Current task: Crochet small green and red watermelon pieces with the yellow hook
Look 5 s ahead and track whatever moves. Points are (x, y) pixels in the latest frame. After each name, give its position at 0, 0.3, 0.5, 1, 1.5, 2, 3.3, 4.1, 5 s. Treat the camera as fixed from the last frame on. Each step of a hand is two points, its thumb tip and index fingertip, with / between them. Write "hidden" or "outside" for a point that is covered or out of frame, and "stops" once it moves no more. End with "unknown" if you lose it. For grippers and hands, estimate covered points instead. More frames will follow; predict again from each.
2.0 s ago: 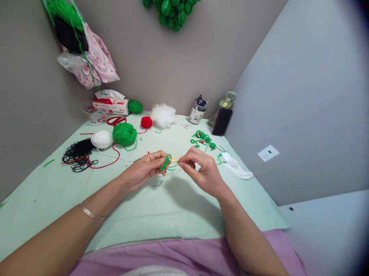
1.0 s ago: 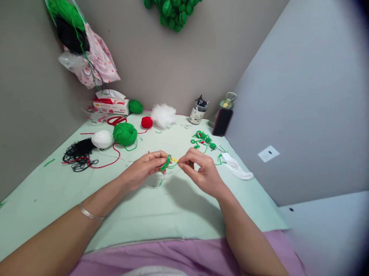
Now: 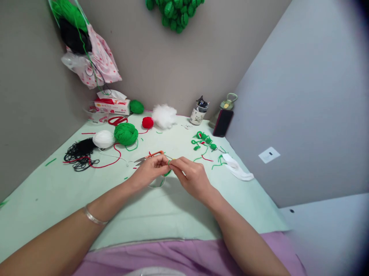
thin metal yarn needle: (170, 163) (181, 159) (182, 159) (183, 157) (184, 156) (176, 162) (171, 162) (284, 134) (176, 160)
right hand: (174, 166)/(169, 167) (189, 160)/(184, 161) (207, 140)/(205, 147) (281, 138)/(280, 139) (191, 157)/(186, 158) (184, 163)/(179, 166) (176, 168)/(173, 171) (276, 137)/(271, 140) (178, 161)/(176, 161)

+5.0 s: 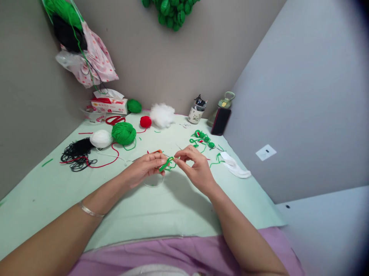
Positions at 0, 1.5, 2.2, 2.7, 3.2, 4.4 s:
green crocheted watermelon piece: (165, 165) (165, 168) (150, 149) (155, 146) (160, 152) (161, 154)
thin metal yarn needle: (174, 159) (169, 162) (208, 142) (234, 129) (171, 158) (169, 159)
left hand: (167, 160)/(169, 165) (168, 163)/(165, 168) (152, 146)/(153, 141) (154, 145)/(160, 142) (165, 154)/(166, 157) (165, 155)/(165, 155)
right hand: (176, 159)/(174, 159) (172, 164)/(168, 161) (217, 135)/(218, 130) (231, 132)/(232, 133) (176, 160)/(172, 162) (174, 161)/(171, 165)

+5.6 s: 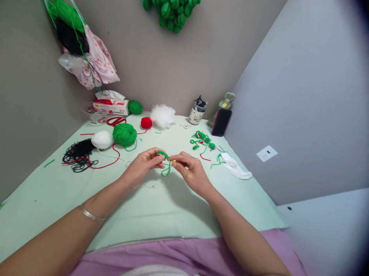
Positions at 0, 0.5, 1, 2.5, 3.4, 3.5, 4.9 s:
green crocheted watermelon piece: (163, 155) (164, 157) (165, 161) (175, 182) (168, 169) (168, 168) (165, 160)
thin metal yarn needle: (169, 160) hidden hidden hidden hidden hidden (189, 143)
left hand: (166, 156)/(166, 156) (169, 159)/(169, 160) (170, 161)/(170, 162) (180, 188)/(175, 181) (174, 168)/(166, 167) (175, 169)/(166, 168) (169, 160)/(166, 160)
right hand: (173, 163)/(167, 162) (170, 162)/(171, 165) (172, 162)/(168, 155) (222, 135)/(229, 143) (176, 161)/(174, 168) (177, 158)/(174, 164) (192, 146)/(186, 146)

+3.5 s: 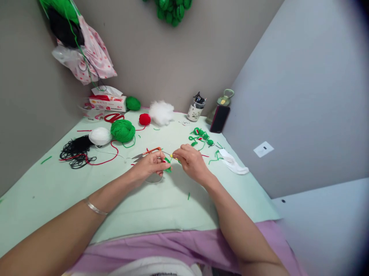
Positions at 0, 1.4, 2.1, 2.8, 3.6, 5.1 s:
green crocheted watermelon piece: (167, 163) (164, 155) (156, 147) (159, 152) (153, 146) hidden
orange thread snips: (146, 153) (146, 153) hidden hidden (171, 145) (170, 182)
left hand: (173, 164)/(165, 163) (168, 155)/(165, 155) (155, 143)/(152, 146) (159, 151)/(162, 150) (155, 144)/(155, 142) (147, 148)/(152, 148)
right hand: (175, 154)/(173, 159) (191, 142)/(185, 141) (167, 164)/(167, 170) (150, 158)/(149, 152) (173, 147)/(166, 153) (171, 170)/(171, 174)

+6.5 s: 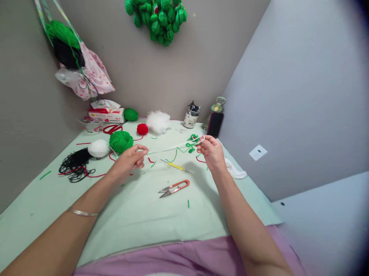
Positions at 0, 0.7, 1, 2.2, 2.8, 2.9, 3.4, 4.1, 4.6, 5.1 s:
green crocheted watermelon piece: (193, 139) (193, 139) (193, 139) (198, 141) (189, 145) (177, 150) (162, 162) (162, 164) (162, 165) (163, 167)
white yarn strand: (174, 148) (129, 157) (100, 163) stops
left hand: (149, 151)/(147, 152) (124, 139)/(124, 132) (166, 164)/(166, 164) (169, 183)/(171, 184) (166, 167)/(166, 165) (165, 165)/(164, 161) (165, 164)/(158, 165) (165, 167)/(165, 163) (165, 167)/(166, 164) (166, 169)/(167, 167)
right hand: (200, 140)/(200, 139) (194, 143)/(195, 143) (167, 160)/(169, 160) (202, 142)/(203, 144) (188, 143)/(190, 145) (179, 148)/(182, 150) (166, 160)/(170, 161) (175, 159)/(169, 159) (177, 158)/(171, 162) (177, 161)/(171, 166)

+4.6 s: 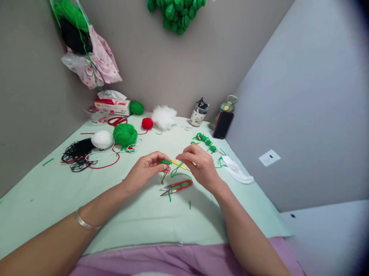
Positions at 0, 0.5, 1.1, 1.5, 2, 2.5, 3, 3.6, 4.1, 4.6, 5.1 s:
green crocheted watermelon piece: (166, 163) (167, 165) (167, 166) (167, 167) (167, 168) (167, 166) (163, 162) (160, 162) (148, 150) stops
thin metal yarn needle: (175, 159) (175, 163) (175, 165) (174, 165) (175, 166) (173, 166) (168, 163) hidden hidden hidden (277, 128)
left hand: (170, 165)/(171, 162) (170, 168)/(172, 165) (172, 170)/(173, 168) (172, 170)/(173, 168) (172, 171)/(173, 171) (172, 170)/(173, 170) (169, 165)/(167, 165) (167, 164)/(165, 165) (157, 150)/(153, 151) (155, 146)/(150, 147) (153, 146)/(152, 147)
right hand: (183, 156)/(176, 160) (183, 160)/(176, 164) (181, 163)/(176, 165) (181, 163)/(176, 166) (182, 163)/(177, 166) (177, 165)/(173, 166) (170, 166)/(165, 162) (171, 174)/(160, 176) (210, 154)/(206, 162) (269, 134)/(270, 136) (274, 134)/(276, 135)

